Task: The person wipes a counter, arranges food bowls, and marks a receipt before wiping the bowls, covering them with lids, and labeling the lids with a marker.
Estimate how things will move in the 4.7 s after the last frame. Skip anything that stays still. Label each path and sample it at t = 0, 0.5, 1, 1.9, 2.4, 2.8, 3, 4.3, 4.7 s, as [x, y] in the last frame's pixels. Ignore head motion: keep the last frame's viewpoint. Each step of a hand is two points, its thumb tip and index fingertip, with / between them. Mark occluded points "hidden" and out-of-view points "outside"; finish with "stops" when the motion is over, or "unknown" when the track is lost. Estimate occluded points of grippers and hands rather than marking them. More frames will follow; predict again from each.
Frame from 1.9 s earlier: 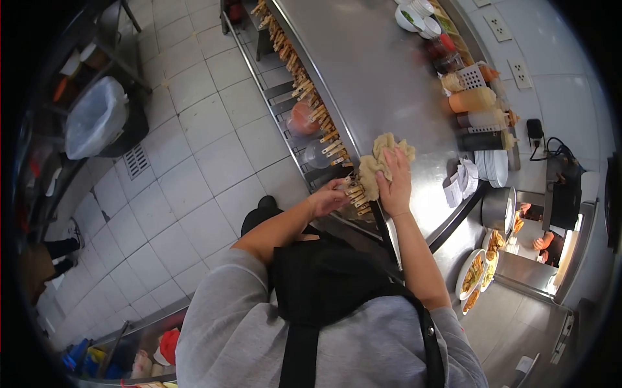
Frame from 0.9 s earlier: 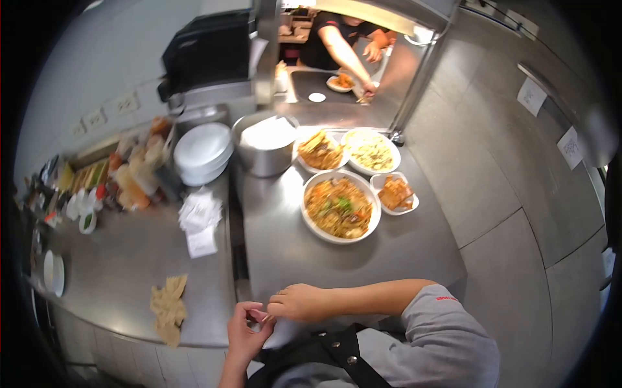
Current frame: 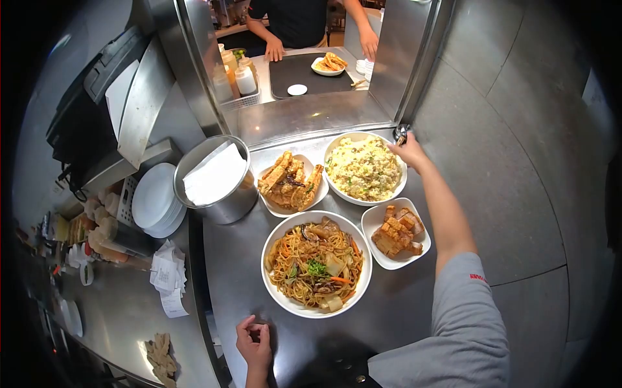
wooden clothespin: [395, 130] [379, 112] [379, 112] [379, 112] [379, 112] [379, 112] [379, 112] hidden hidden
white bowl of fried rice: [364, 169] [361, 152] [351, 112] stops
white dish of battered fried pieces: [292, 183] [292, 183] [292, 183] [290, 136] [288, 114] stops
large white bowl of noodles: [316, 263] [316, 263] [316, 263] [316, 263] [316, 263] [316, 263] [315, 254] [321, 179] [321, 179]
square white dish of sliced pork: [396, 233] [396, 233] [396, 233] [396, 233] [396, 233] [396, 233] [393, 220] [376, 153] [376, 153]
left hand: [265, 327]/[252, 318] [266, 327]/[259, 321] [267, 327]/[260, 323] [270, 326]/[264, 322] [263, 325]/[258, 318] [298, 312]/[289, 300] [298, 298]/[281, 281] [307, 236]/[304, 219] [325, 263]/[325, 247]
right hand: [391, 143]/[404, 136] [399, 154]/[395, 154] [365, 129]/[364, 133] [316, 144]/[311, 143] [333, 152]/[328, 146] [432, 260]/[426, 250] [416, 243]/[410, 242] [408, 305]/[416, 294] outside

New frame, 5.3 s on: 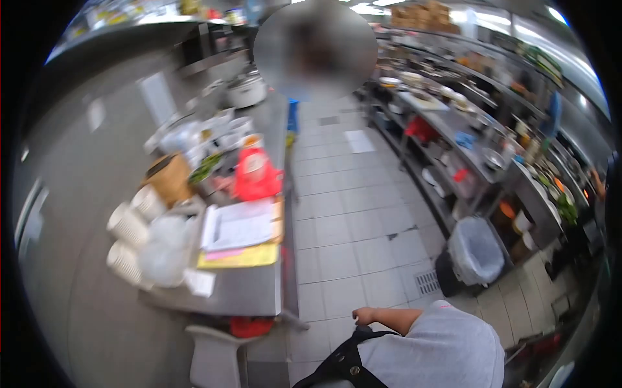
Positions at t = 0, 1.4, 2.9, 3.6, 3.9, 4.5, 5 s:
left hand: outside/[193, 387] [362, 134]/[361, 130] [335, 95]/[331, 95] [318, 97]/[319, 98] [298, 113]/[301, 115] [240, 119]/[243, 122] [181, 166]/[174, 163]
right hand: [356, 325]/[354, 318] [402, 297]/[401, 300] [395, 134]/[396, 136] [363, 118]/[363, 117] [313, 115]/[312, 114] [267, 125]/[269, 127] [261, 137]/[260, 136]

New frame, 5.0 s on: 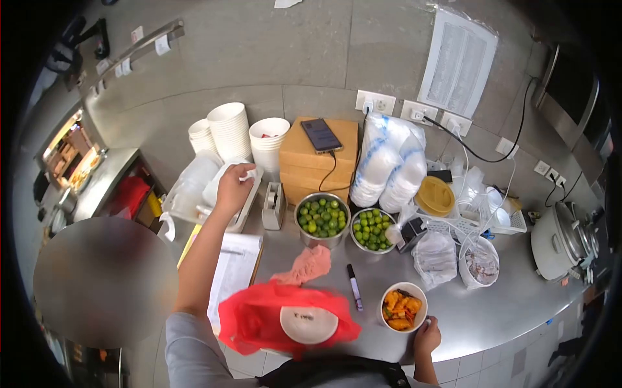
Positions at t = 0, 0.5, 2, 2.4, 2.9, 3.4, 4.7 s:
short stack of paper bowls holding red packets: [269, 139] [269, 134] [269, 135] [246, 95] [143, 204] [158, 249] [160, 254]
stack of plastic tubs with a white bowl nested on top: [271, 169] [271, 169] [271, 169] [271, 169] [271, 169] [257, 150] [269, 150]
left hand: [248, 181]/[252, 167] [272, 139]/[272, 137] [272, 148]/[270, 138] [251, 112]/[245, 99] [144, 228]/[133, 215] [154, 269]/[151, 262] [137, 251]/[144, 251]
right hand: [426, 323]/[430, 319] [425, 322]/[430, 317] [421, 322]/[430, 318] [424, 324]/[431, 320] [480, 260]/[480, 261] [248, 152]/[251, 141] [252, 155]/[260, 148]

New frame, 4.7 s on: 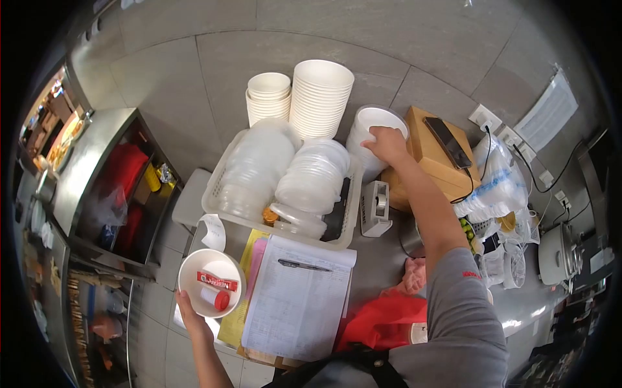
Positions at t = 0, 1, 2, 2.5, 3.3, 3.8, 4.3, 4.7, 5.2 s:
short stack of paper bowls holding red packets: [212, 283] hidden hidden hidden [216, 328] [208, 298] [381, 101] [367, 119] [374, 120]
stack of plastic tubs with a white bowl nested on top: [377, 139] [441, 258] [459, 253] [455, 253] [376, 134] [368, 151] stops
clear plastic tub: hidden [383, 147] [391, 141] [411, 120] [100, 311] [130, 376] outside outside hidden
left hand: [179, 292]/[185, 282] [373, 157]/[376, 148] [383, 144]/[384, 142] [405, 128]/[401, 125] [127, 357]/[120, 358] outside outside outside unknown
right hand: [364, 145]/[372, 136] [481, 310]/[484, 300] [491, 299]/[495, 288] [489, 299]/[495, 287] [384, 141]/[386, 133] [247, 303]/[238, 298] [383, 155]/[387, 148] [383, 127]/[380, 114] [119, 358]/[115, 354]

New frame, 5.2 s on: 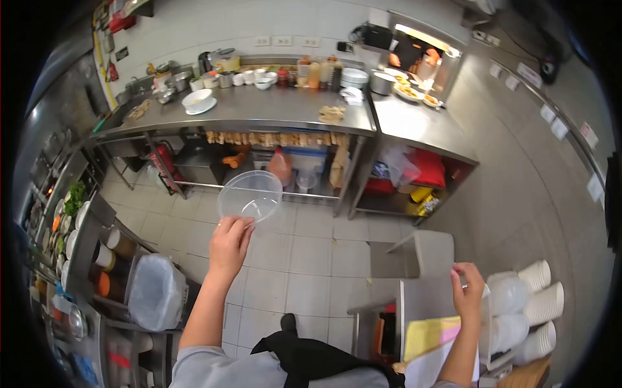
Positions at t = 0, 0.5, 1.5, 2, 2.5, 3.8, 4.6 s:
clear plastic tub: [251, 200] [218, 137] hidden hidden hidden hidden hidden
left hand: [253, 229]/[253, 222] [219, 145]/[217, 141] [245, 85]/[244, 78] [322, 173]/[337, 166] [333, 330]/[358, 333] outside [516, 352]/[516, 347]
right hand: [456, 274]/[458, 270] [338, 259]/[341, 257] [294, 234]/[297, 240] [244, 286]/[244, 293] [228, 348]/[226, 350] unknown

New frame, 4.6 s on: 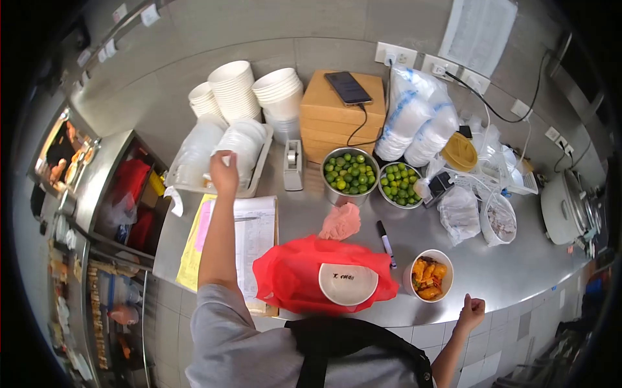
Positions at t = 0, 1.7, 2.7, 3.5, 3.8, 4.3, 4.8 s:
paper bowl of orange food: [429, 276] [424, 275] [408, 271] [410, 262] [423, 285] [422, 275] [427, 284]
pink cloth: [340, 221] [481, 286] [469, 267] [465, 262] [446, 249] [450, 253] [455, 263]
left hand: [236, 156]/[228, 156] [429, 257]/[427, 249] [418, 253]/[421, 254] [420, 247]/[423, 246] [439, 254]/[437, 253] [432, 251]/[429, 253] [446, 258]/[440, 252]
right hand: [471, 294]/[469, 302] [473, 289]/[477, 279] [469, 292]/[471, 273] [455, 288]/[465, 269] [462, 248]/[449, 248] [456, 258]/[457, 254] [463, 266]/[460, 261]

